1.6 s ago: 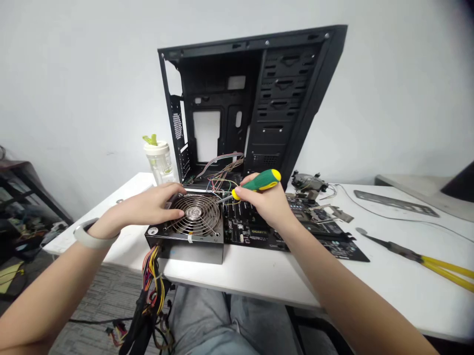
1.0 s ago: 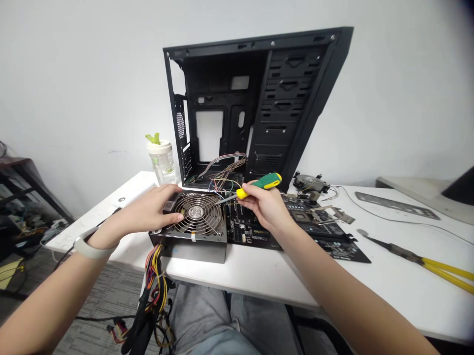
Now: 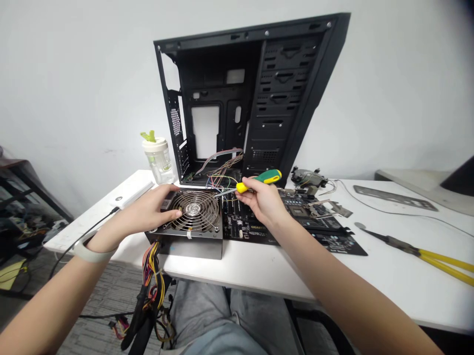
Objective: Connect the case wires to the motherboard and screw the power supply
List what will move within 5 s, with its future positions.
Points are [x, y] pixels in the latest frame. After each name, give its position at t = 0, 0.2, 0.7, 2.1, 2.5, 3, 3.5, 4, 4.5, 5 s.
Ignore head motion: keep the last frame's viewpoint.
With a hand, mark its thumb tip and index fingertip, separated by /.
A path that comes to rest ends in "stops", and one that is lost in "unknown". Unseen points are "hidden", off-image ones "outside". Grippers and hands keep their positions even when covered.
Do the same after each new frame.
green and yellow screwdriver: [253, 182] [250, 183] [250, 175] [252, 171] [249, 173] [249, 178] [258, 176] [264, 177] [270, 173] [271, 173]
left hand: [183, 210]/[180, 192] [185, 210]/[180, 189] [184, 210]/[180, 189] [183, 210]/[181, 190] [183, 209]/[177, 189] [183, 209]/[174, 186] [185, 209]/[175, 185] [183, 206]/[178, 182] [210, 208]/[210, 195] [203, 211]/[208, 194]
right hand: [239, 178]/[246, 180] [241, 177]/[246, 181] [233, 179]/[239, 181] [234, 175]/[239, 178] [233, 174]/[238, 176] [238, 176]/[241, 178] [244, 173]/[248, 176] [249, 172]/[254, 176] [257, 169]/[263, 171] [259, 168]/[263, 171]

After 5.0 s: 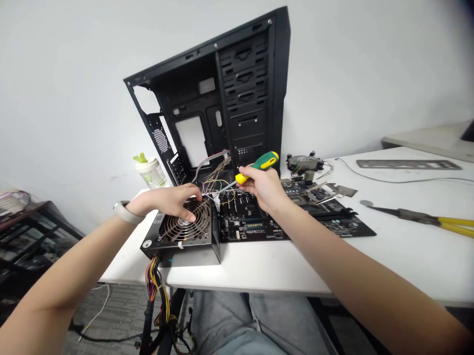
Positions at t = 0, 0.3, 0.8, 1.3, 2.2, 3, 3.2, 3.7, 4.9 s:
green and yellow screwdriver: [252, 171] [242, 174] [231, 183] [238, 176] [248, 168] [244, 171] [237, 180] [242, 174] [246, 172]
left hand: [195, 220]/[200, 203] [196, 221]/[199, 203] [195, 220]/[199, 202] [199, 202]/[198, 204] [199, 198]/[199, 204] unknown
right hand: [239, 168]/[244, 170] [226, 175]/[232, 178] [213, 190]/[220, 190] [221, 180]/[227, 181] [230, 170]/[238, 170] [227, 173]/[235, 173] [221, 184]/[227, 180] [227, 180]/[232, 177] [230, 177]/[236, 174]

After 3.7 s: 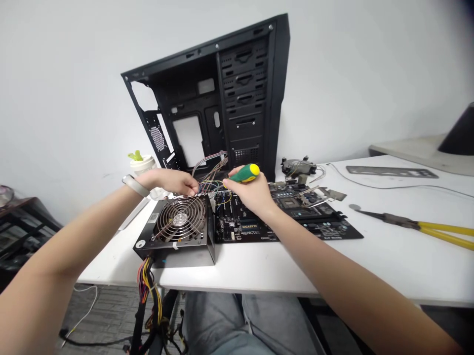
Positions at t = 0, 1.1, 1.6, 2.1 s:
green and yellow screwdriver: [239, 176] [243, 173] [247, 176] [227, 249]
left hand: [193, 195]/[188, 197] [171, 193]/[166, 199] [167, 198]/[168, 203] [129, 234]/[141, 249]
right hand: [224, 180]/[229, 178] [227, 178]/[233, 175] [233, 166]/[240, 176] [204, 244]/[221, 254]

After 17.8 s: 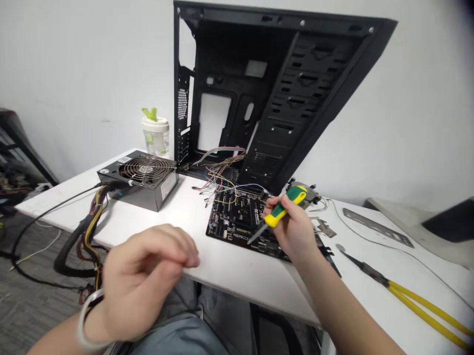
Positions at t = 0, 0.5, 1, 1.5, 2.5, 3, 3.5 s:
green and yellow screwdriver: [280, 211] [284, 214] [282, 215] [295, 222] [280, 216] [262, 250] [246, 279]
blue and white case wire: [250, 185] [250, 185] [250, 185] [255, 185] [222, 171] [182, 191] [197, 192]
left hand: [173, 266]/[182, 258] [224, 247]/[239, 255] [240, 234]/[249, 224] [258, 216]/[237, 229] [227, 205]/[222, 205] [220, 211]/[217, 213] [217, 213]/[218, 217]
right hand: [281, 194]/[274, 203] [286, 197]/[275, 206] [282, 198]/[273, 206] [304, 193]/[276, 206] [286, 202]/[261, 206] unknown

